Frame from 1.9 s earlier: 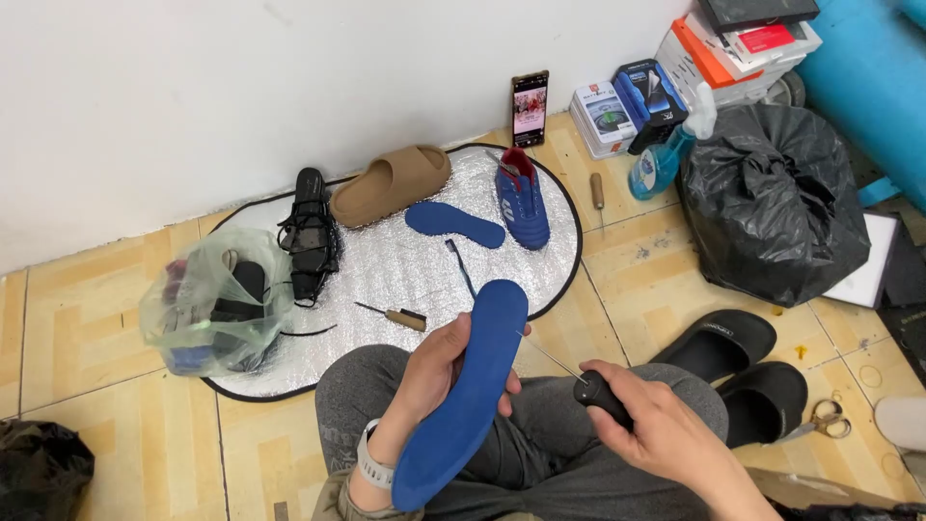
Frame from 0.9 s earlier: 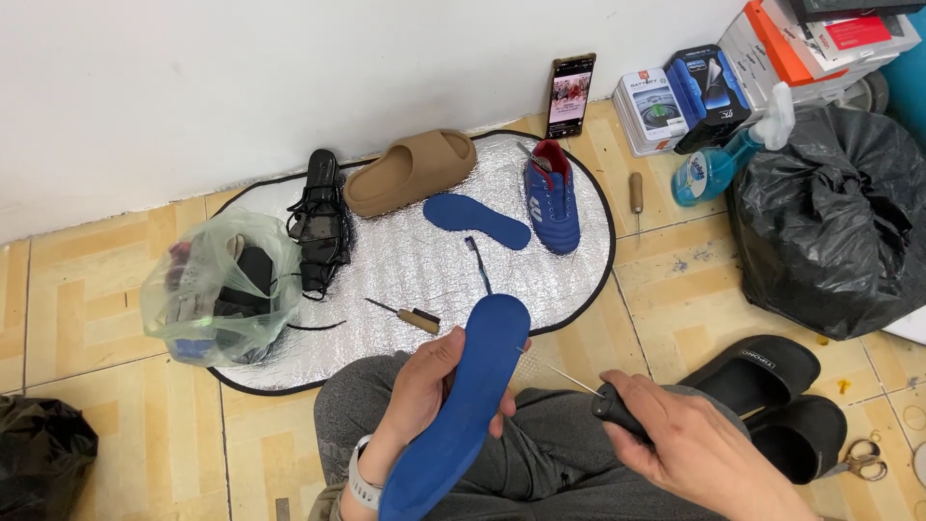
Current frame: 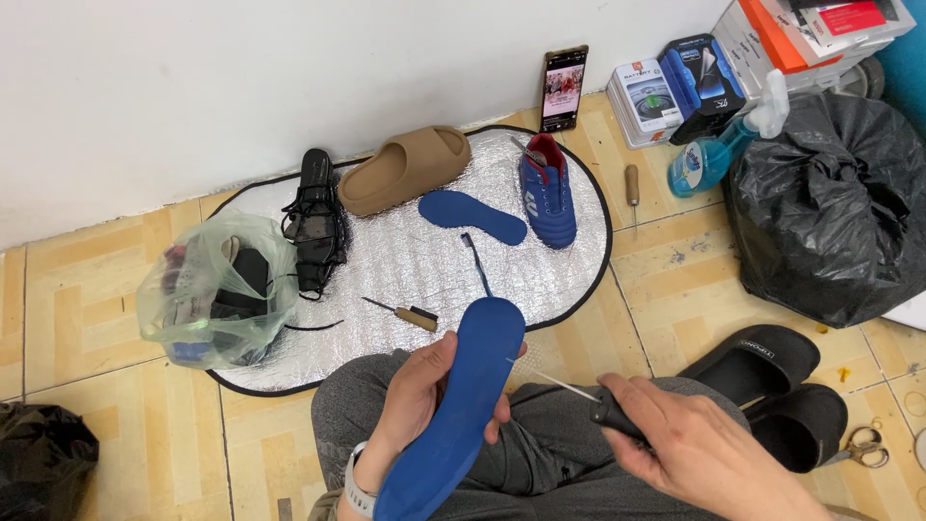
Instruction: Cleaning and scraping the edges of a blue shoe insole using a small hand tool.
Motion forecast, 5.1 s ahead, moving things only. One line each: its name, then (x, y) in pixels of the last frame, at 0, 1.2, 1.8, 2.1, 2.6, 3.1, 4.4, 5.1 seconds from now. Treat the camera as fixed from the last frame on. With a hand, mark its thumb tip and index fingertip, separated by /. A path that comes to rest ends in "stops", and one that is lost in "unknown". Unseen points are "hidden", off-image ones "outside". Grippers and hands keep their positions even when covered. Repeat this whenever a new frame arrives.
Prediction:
blue shoe insole: (460, 411) (458, 410) (459, 412) (460, 411) (462, 410) (461, 411) (500, 400) (502, 414)
black-handled metal probe tool: (611, 410) (608, 410) (609, 410) (609, 410) (608, 410) (604, 413) (544, 449) (545, 452)
left hand: (446, 333)/(505, 341) (443, 334)/(505, 340) (443, 337)/(503, 340) (445, 338)/(504, 337) (443, 336)/(503, 337) (441, 338)/(501, 336) (466, 363)/(503, 332) (515, 382)/(517, 363)
right hand: (614, 437)/(605, 380) (612, 442)/(603, 382) (612, 444)/(605, 384) (617, 441)/(606, 384) (611, 441)/(602, 385) (606, 442)/(601, 385) (543, 473)/(547, 423) (540, 473)/(561, 430)

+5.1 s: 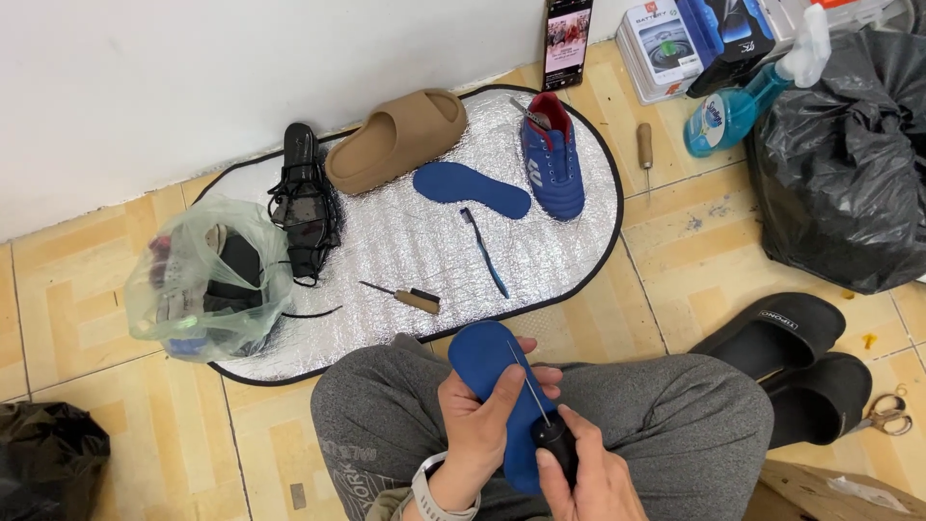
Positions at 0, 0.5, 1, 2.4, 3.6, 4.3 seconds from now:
blue shoe insole: (505, 402) (507, 405) (513, 406) (523, 419) (533, 420) (537, 421)
left hand: (518, 369)/(520, 347) (521, 372)/(522, 349) (521, 368)/(526, 344) (461, 350)/(518, 308) (480, 352)/(540, 320) (487, 357)/(544, 322)
right hand: (548, 457)/(569, 412) (552, 454)/(572, 410) (553, 460)/(566, 414) (564, 463)/(575, 436) (545, 470)/(560, 430) (547, 468)/(556, 430)

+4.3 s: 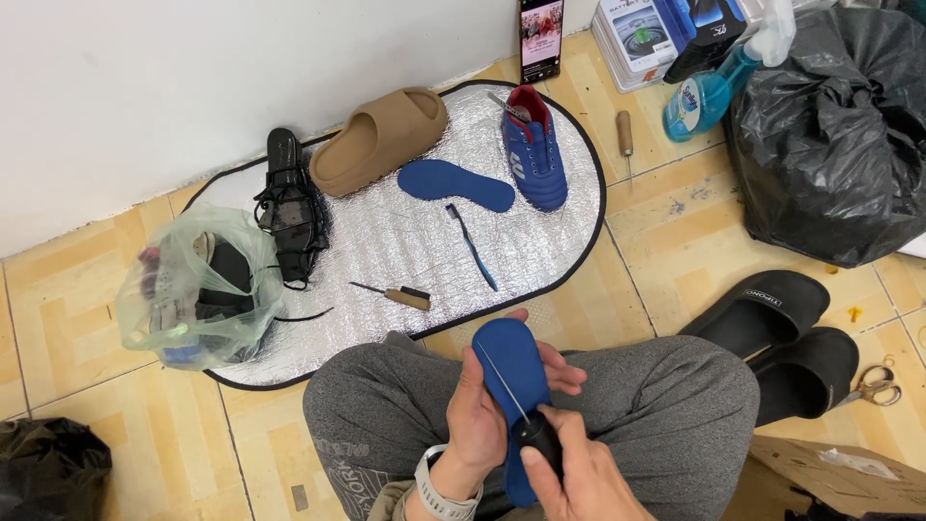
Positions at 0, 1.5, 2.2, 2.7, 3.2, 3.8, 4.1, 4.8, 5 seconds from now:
blue shoe insole: (518, 405) (517, 399) (513, 396) (495, 397) stops
black-handled metal probe tool: (534, 433) (547, 416) (548, 414) (549, 429) (546, 432) (545, 432) (546, 432) (553, 435) (554, 431)
left hand: (466, 346)/(522, 309) (469, 348)/(519, 308) (463, 346)/(516, 308) (429, 344)/(487, 297) (424, 345)/(479, 298) (423, 351)/(481, 300) stops
right hand: (533, 451)/(543, 414) (545, 437)/(553, 399) (546, 433)/(554, 400) (545, 443)/(554, 411) (545, 448)/(550, 417) (546, 452)/(546, 416) (545, 451)/(547, 417) (551, 454)/(557, 417) (553, 448)/(557, 413)

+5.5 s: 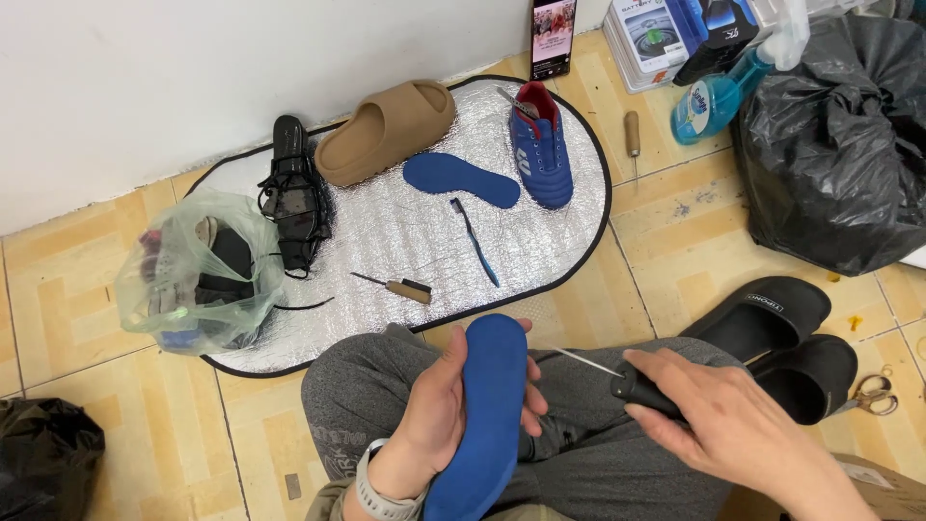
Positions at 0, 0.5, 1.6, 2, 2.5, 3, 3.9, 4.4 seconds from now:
blue shoe insole: (486, 420) (477, 432) (469, 435) (462, 430) (371, 404) (367, 383) (364, 382) (372, 364)
black-handled metal probe tool: (634, 385) (635, 416) (636, 415) (630, 405) (543, 278) (539, 254) stops
wooden-handled hook awl: (398, 288) (398, 288) (398, 288) (398, 288) (398, 288) (398, 288) (391, 286) (426, 268)
left hand: (454, 325)/(529, 321) (459, 337)/(534, 349) (451, 339)/(528, 370) (440, 338)/(516, 357) (290, 349)/(351, 316) (294, 337)/(349, 308) (300, 339)/(351, 311) (284, 329)/(348, 288)
right hand: (636, 415)/(632, 359) (647, 443)/(623, 384) (650, 442)/(627, 380) (641, 429)/(621, 370) (540, 295)/(552, 272) (475, 274)/(471, 266) (398, 314)/(397, 294) (437, 275)/(425, 274)

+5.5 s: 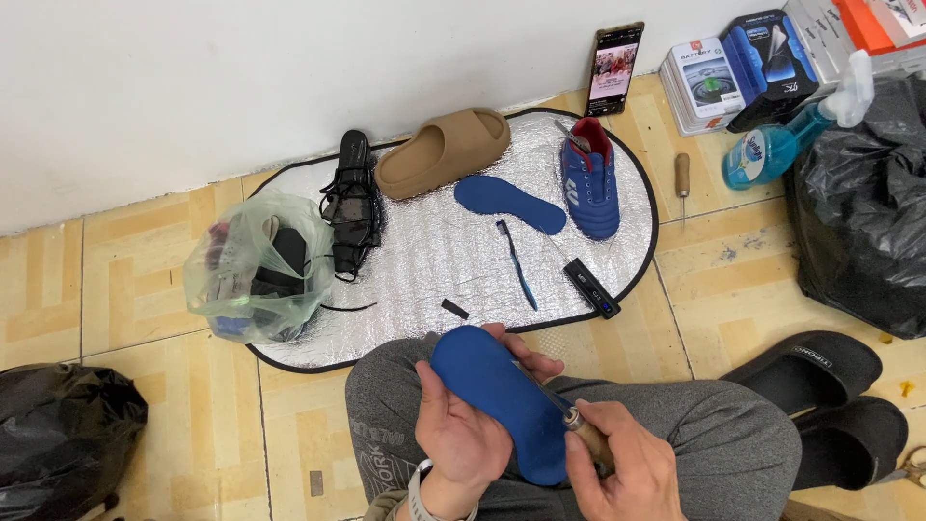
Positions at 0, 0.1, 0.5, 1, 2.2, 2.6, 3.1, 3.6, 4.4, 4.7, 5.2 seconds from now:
blue shoe insole: (506, 401) (505, 403) (503, 402) (504, 404) (508, 408) (506, 406) (514, 410) stops
wooden-handled hook awl: (574, 421) (563, 421) (565, 428) (562, 428) (558, 422) (562, 431) (560, 423) (564, 417) (574, 421) (575, 422) (575, 440)
left hand: (416, 361)/(501, 323) (415, 363)/(499, 326) (415, 367)/(493, 321) (418, 362)/(492, 320) (436, 361)/(508, 331) (435, 359)/(506, 330) (445, 357)/(518, 332) (457, 359)/(524, 336) (467, 355)/(538, 342) (465, 352)/(533, 338) (458, 350)/(528, 333)
right hand: (573, 441)/(581, 410) (563, 441)/(569, 415) (564, 452)/(567, 430) (557, 447)/(558, 433) (554, 446)/(560, 430) (559, 462)/(561, 436) (556, 449)/(563, 428) (559, 442)/(568, 419) (571, 444)/(577, 424) (571, 445)/(579, 424) (570, 465)/(576, 445)

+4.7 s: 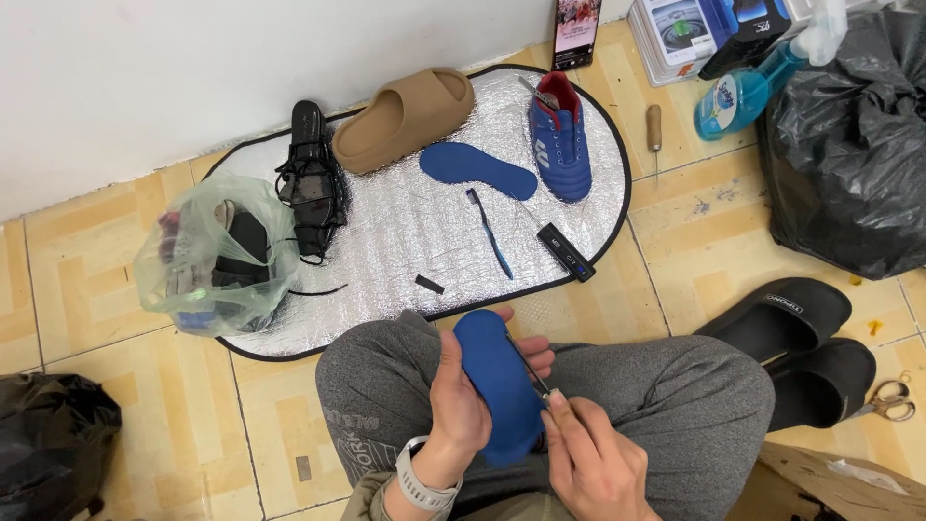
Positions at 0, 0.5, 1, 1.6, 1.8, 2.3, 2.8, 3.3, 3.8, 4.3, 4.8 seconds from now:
blue shoe insole: (502, 385) (498, 385) (501, 388) (509, 400) (492, 378) (535, 372) (549, 362) (564, 352) (550, 339) stops
wooden-handled hook awl: (551, 397) (553, 414) (552, 406) (549, 399) (567, 431) (598, 331) (614, 368) (553, 398) (531, 392) stops
left hand: (438, 332)/(509, 311) (430, 330)/(504, 306) (434, 333)/(506, 310) (444, 338)/(519, 319) (422, 327)/(496, 303) (452, 354)/(501, 311) (511, 395)/(526, 356) (518, 403)/(530, 351) (516, 409)/(524, 354) stops
right hand: (552, 417)/(559, 396) (553, 436)/(557, 417) (550, 426)/(558, 406) (550, 422)/(557, 398) (561, 450)/(576, 431) (595, 340)/(602, 324) (611, 374)/(609, 351) (579, 432)/(559, 388) (563, 430)/(542, 382) stops

